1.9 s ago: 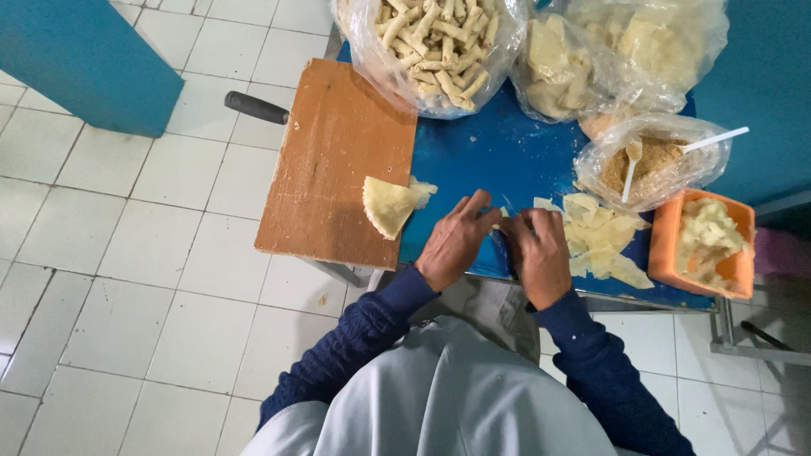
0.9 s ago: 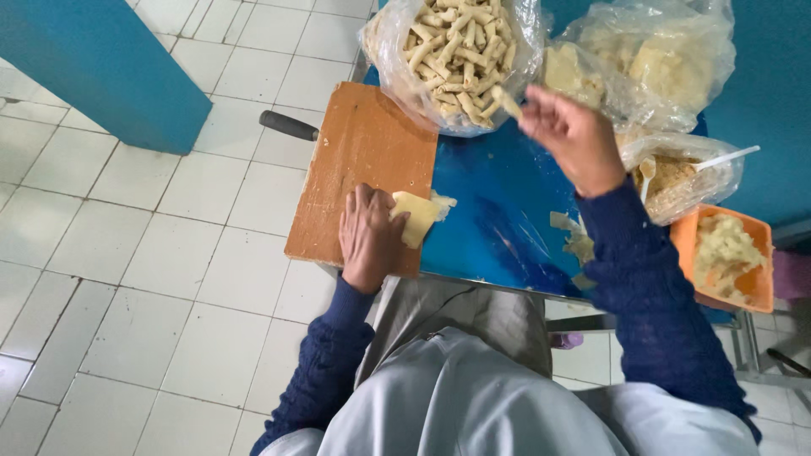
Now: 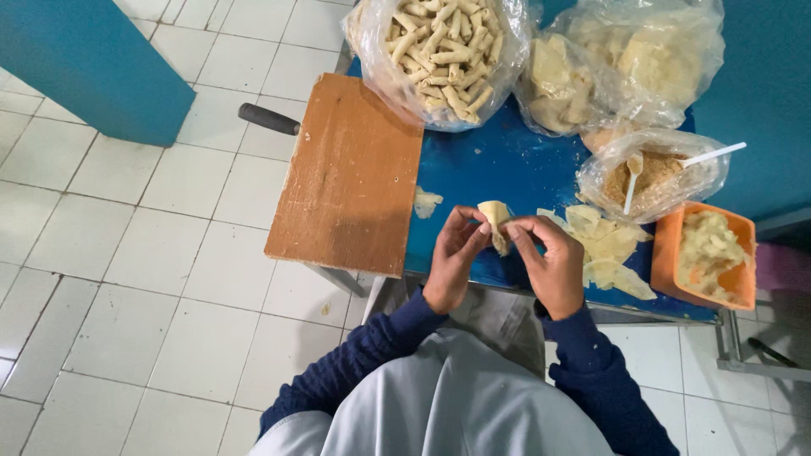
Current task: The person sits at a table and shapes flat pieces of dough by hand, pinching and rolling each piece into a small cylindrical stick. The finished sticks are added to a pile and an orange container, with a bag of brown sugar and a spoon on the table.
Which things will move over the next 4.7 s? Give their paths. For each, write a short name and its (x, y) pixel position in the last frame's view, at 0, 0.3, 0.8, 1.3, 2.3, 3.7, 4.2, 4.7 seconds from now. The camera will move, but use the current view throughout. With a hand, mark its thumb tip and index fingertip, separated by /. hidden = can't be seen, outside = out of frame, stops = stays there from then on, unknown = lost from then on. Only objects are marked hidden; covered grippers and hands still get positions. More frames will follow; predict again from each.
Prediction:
thin triangular dough sheet: hidden hidden hidden (513, 221) (512, 176) stops
left hand: (485, 230)/(482, 224) (500, 243)/(487, 217) (495, 233)/(482, 214) (476, 220)/(475, 218) (475, 218)/(475, 217) (467, 219)/(462, 218) (484, 226)/(475, 219) (488, 230)/(482, 227)
right hand: (510, 230)/(510, 224) (500, 236)/(507, 223) (511, 230)/(504, 232) (533, 220)/(531, 220) (489, 232)/(498, 218) (511, 208)/(512, 196) (501, 229)/(498, 225) (510, 235)/(504, 233)

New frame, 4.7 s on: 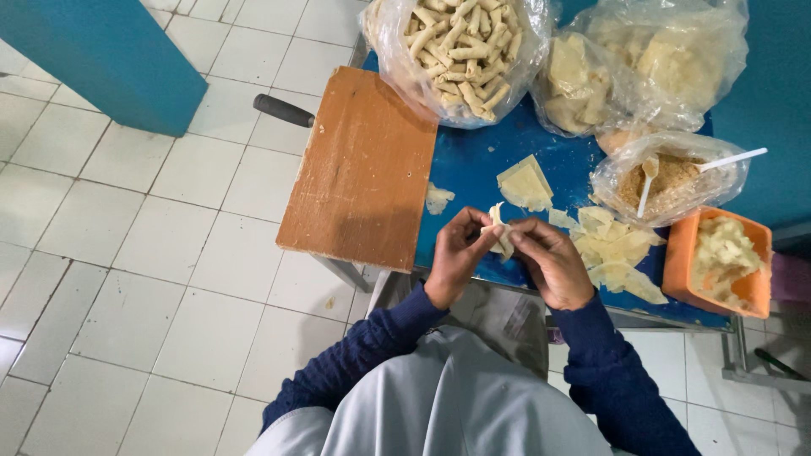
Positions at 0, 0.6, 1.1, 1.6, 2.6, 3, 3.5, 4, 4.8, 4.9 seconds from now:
stack of triangular dough sheets: (498, 232) (487, 224) (490, 225) (497, 228) (479, 218) (491, 221) (494, 240) (486, 241) (514, 234) (515, 229)
thin triangular dough sheet: hidden (542, 180) (516, 196) (519, 194) hidden hidden hidden hidden hidden hidden
thin triangular dough sheet: hidden hidden hidden hidden hidden hidden (543, 216) (520, 208) hidden hidden
left hand: (497, 229)/(491, 226) (476, 227)/(469, 225) (475, 225)/(477, 227) (490, 232)/(491, 231) (465, 225)/(466, 223) (483, 233)/(482, 231) (475, 238)/(478, 222) (475, 240)/(468, 218) (502, 235)/(501, 199) (501, 233)/(505, 193)
right hand: (520, 235)/(513, 232) (550, 183)/(548, 179) (522, 215)/(519, 202) (513, 227)/(513, 225) (511, 220)/(510, 209) (493, 237)/(501, 222) (564, 214)/(558, 208) (516, 228)/(511, 219) (535, 227)/(541, 223) (533, 220)/(538, 215)

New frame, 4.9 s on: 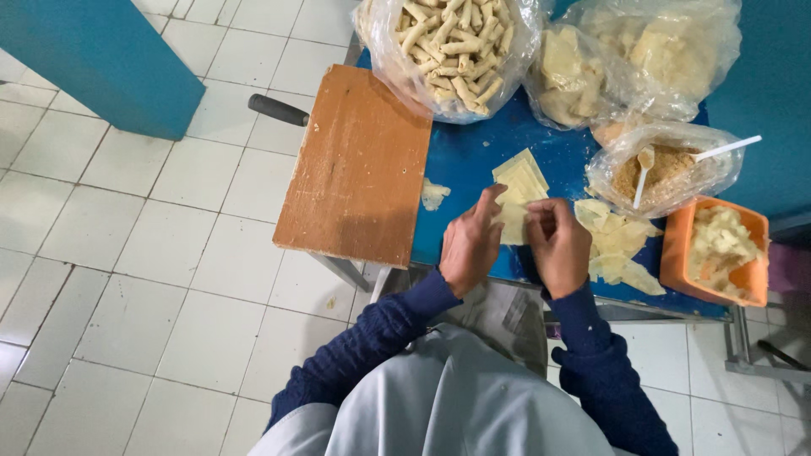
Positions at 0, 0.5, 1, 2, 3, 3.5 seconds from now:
left hand: (498, 228)/(501, 187) (499, 228)/(509, 191) (510, 255)/(509, 223) stops
right hand: (530, 214)/(535, 209) (520, 217)/(529, 207) (696, 268)/(719, 248) (652, 277)/(675, 275) (653, 268)/(681, 275) (650, 256)/(684, 251)

